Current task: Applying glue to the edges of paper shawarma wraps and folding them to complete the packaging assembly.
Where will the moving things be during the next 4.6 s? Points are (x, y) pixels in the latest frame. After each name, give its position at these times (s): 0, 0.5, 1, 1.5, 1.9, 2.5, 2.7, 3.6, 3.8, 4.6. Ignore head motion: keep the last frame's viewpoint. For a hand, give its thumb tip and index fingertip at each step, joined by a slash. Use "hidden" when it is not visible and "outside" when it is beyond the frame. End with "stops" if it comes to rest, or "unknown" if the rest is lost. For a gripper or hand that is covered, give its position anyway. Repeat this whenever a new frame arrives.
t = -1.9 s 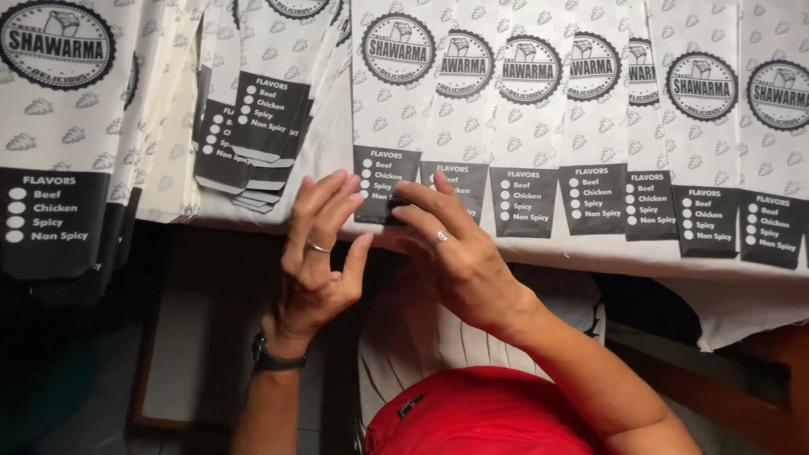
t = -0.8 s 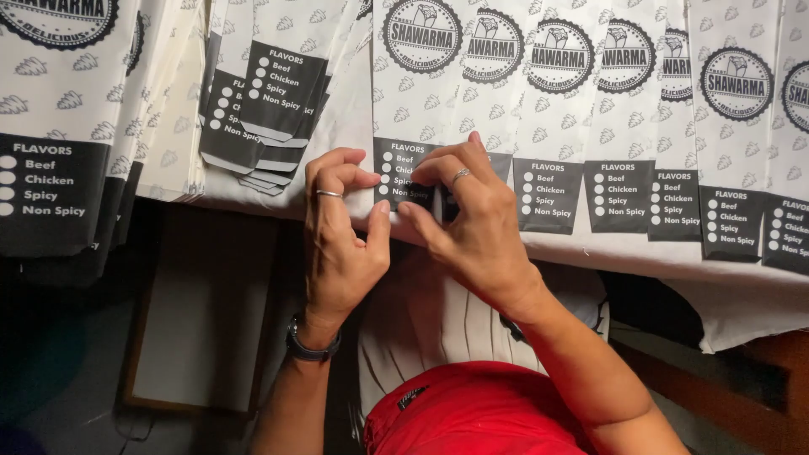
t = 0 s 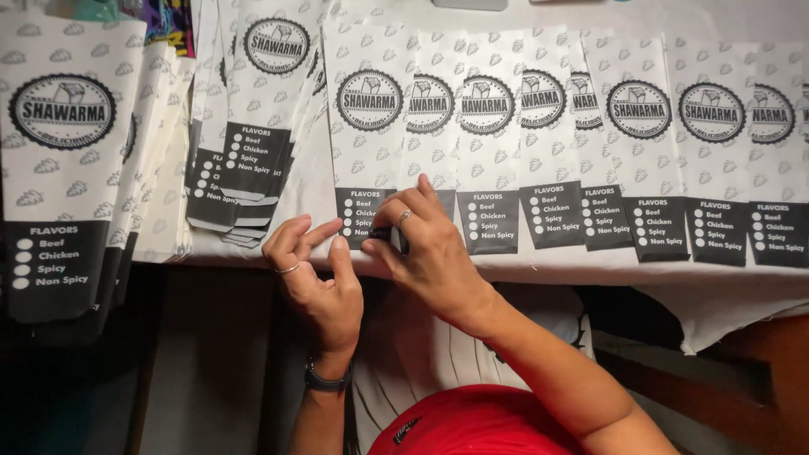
left hand: (334, 238)/(306, 223) (371, 236)/(314, 225) (338, 227)/(314, 227) (350, 226)/(317, 221) (330, 224)/(325, 225) (430, 186)/(377, 138) (489, 194)/(438, 143) (420, 255)/(410, 238) (388, 264)/(406, 241) (535, 160)/(491, 124)
right hand: (369, 241)/(376, 225) (381, 241)/(379, 227) (392, 238)/(387, 226) (394, 234)/(385, 223) (406, 244)/(389, 217) (791, 203)/outside (722, 202)/(771, 166) (723, 239)/(737, 228) (748, 257)/(771, 239) (612, 136)/(657, 127)

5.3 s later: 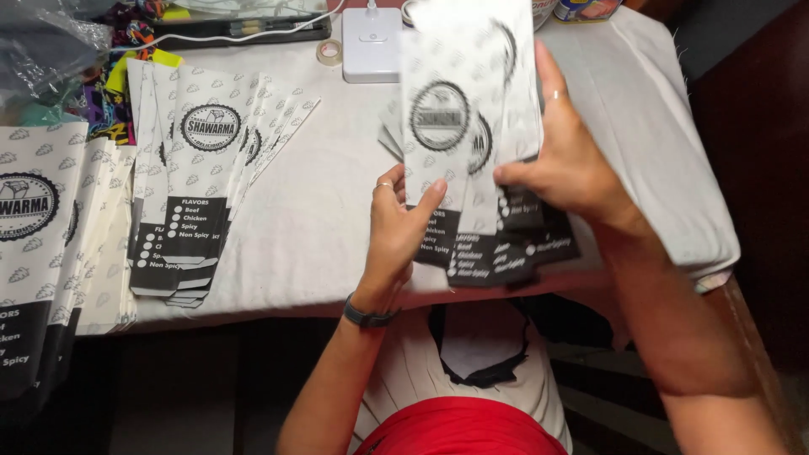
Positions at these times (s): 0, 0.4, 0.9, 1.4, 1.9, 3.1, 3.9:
stack of folded shawarma wraps: (474, 145) (411, 156) (414, 186) (405, 179) (415, 173) (510, 194) (495, 208)
left hand: (441, 180)/(416, 164) (408, 155)/(420, 143) (379, 162)/(403, 149) (395, 179)/(410, 154) (427, 189)/(413, 163) (438, 222)/(408, 162) (447, 233)/(407, 168)
right hand: (490, 171)/(537, 41) (455, 155)/(430, 95) (498, 236)/(473, 204) (519, 238)/(491, 203) (474, 268)/(535, 215) (637, 179)/(658, 162) (638, 190)/(631, 165)

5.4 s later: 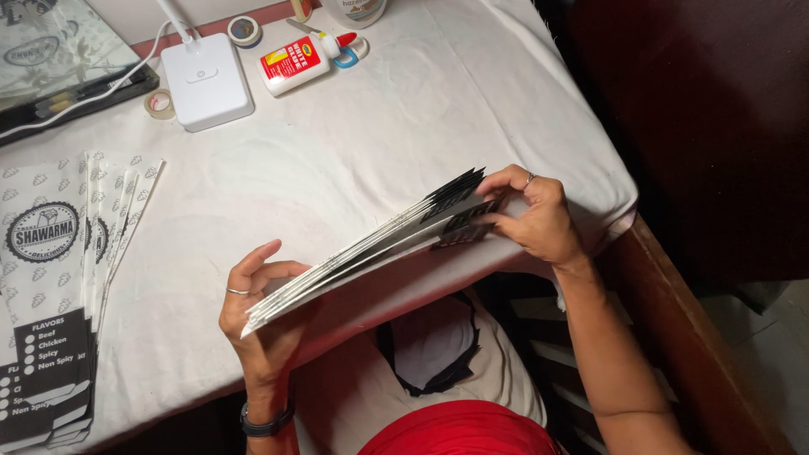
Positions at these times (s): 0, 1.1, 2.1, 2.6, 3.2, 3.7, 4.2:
right hand: (472, 218)/(479, 193) (494, 192)/(490, 179) (491, 188)/(490, 179) (487, 207)/(495, 190) (497, 203)/(496, 182) (493, 201)/(486, 190) (488, 190)/(489, 178)

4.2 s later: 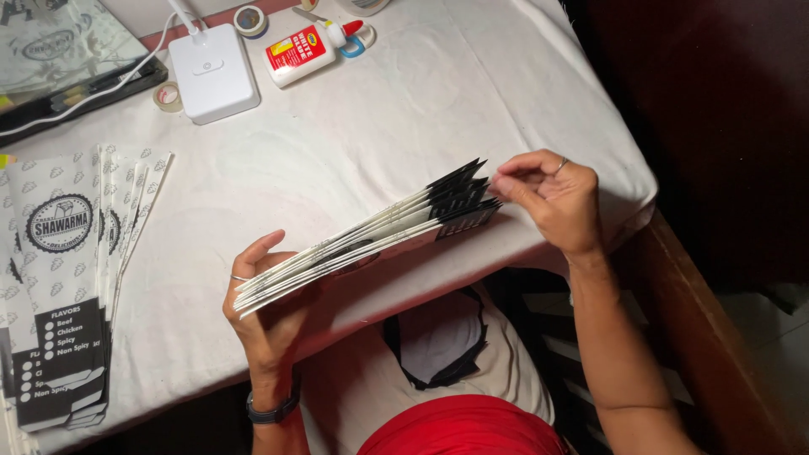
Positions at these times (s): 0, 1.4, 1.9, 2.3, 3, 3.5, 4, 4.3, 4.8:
stack of folded shawarma wraps: (369, 240) (367, 242) (363, 242) (369, 248) (377, 264) (373, 382) (358, 437) (333, 447) outside
left hand: (325, 270)/(278, 236) (320, 269)/(277, 238) (323, 270)/(282, 242) (326, 288)/(277, 248) (322, 286)/(282, 261) (382, 405)/(332, 336) (366, 412)/(357, 410) (361, 421)/(340, 408) (335, 414)/(324, 419)
right hand: (494, 180)/(495, 169) (499, 198)/(487, 173) (471, 216)/(486, 132) (475, 239)/(486, 168) (496, 230)/(491, 224) (477, 345)/(475, 278) (392, 397)/(396, 387) (362, 402)/(387, 397) (354, 398)/(364, 393)

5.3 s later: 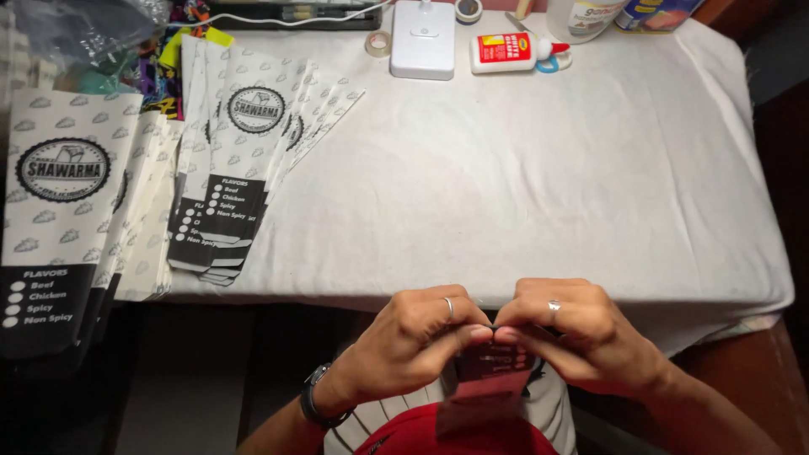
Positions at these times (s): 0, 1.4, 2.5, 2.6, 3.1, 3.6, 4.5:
stack of folded shawarma wraps: (490, 385) (537, 289) outside outside outside hidden hidden
pile of shawarma wraps with open flaps: (243, 154) (243, 154) (243, 154) (243, 154) (259, 155) (352, 174) (347, 185)
black-and-white paper shawarma wrap: hidden hidden hidden hidden hidden (453, 174) (531, 177)
left hand: (486, 331)/(482, 334) (380, 286)/(405, 265) outside outside (264, 173)/(237, 133) (429, 197)/(415, 157) (547, 293)/(540, 263)
right hand: (505, 331)/(502, 335) (548, 315)/(531, 291) (527, 252)/(523, 238) (527, 250)/(524, 237) (526, 252)/(524, 239) (430, 277)/(420, 248) (565, 282)/(560, 261)

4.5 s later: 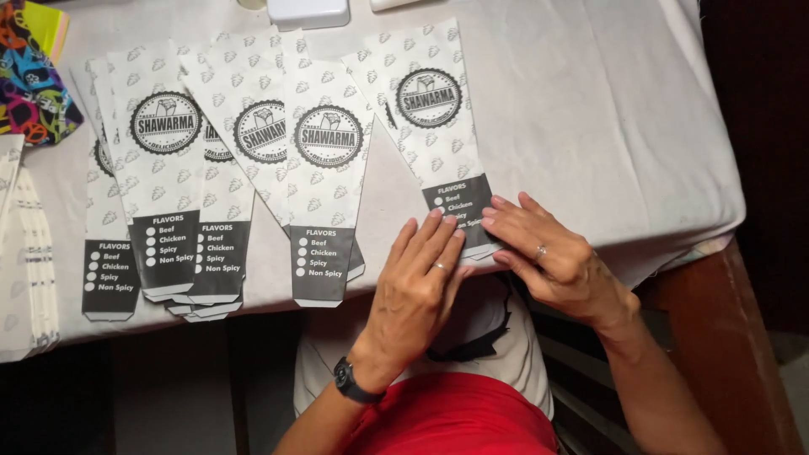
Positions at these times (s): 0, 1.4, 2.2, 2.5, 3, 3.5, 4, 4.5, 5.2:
black-and-white paper shawarma wrap: (437, 133) (482, 138) (483, 135) (482, 136) (482, 137) (500, 141) (680, 108) (687, 108) (687, 108)
black-and-white paper shawarma wrap: hidden (382, 144) (382, 144) (382, 144) (382, 144) (382, 144) (486, 133) (498, 134) (495, 137)
left hand: (474, 264)/(463, 232) (495, 255)/(490, 253) (490, 250)/(479, 259) (484, 251)/(477, 256) (477, 250)/(480, 249) (437, 271)/(462, 242) (482, 265)/(522, 221) (520, 264)/(512, 246) (513, 246)/(507, 245)
right hand: (492, 247)/(483, 226) (508, 248)/(515, 248) (510, 246)/(520, 252) (509, 245)/(519, 249) (503, 249)/(510, 238) (522, 239)/(507, 221) (708, 203)/(688, 183) (526, 253)/(533, 244) (530, 240)/(539, 241)

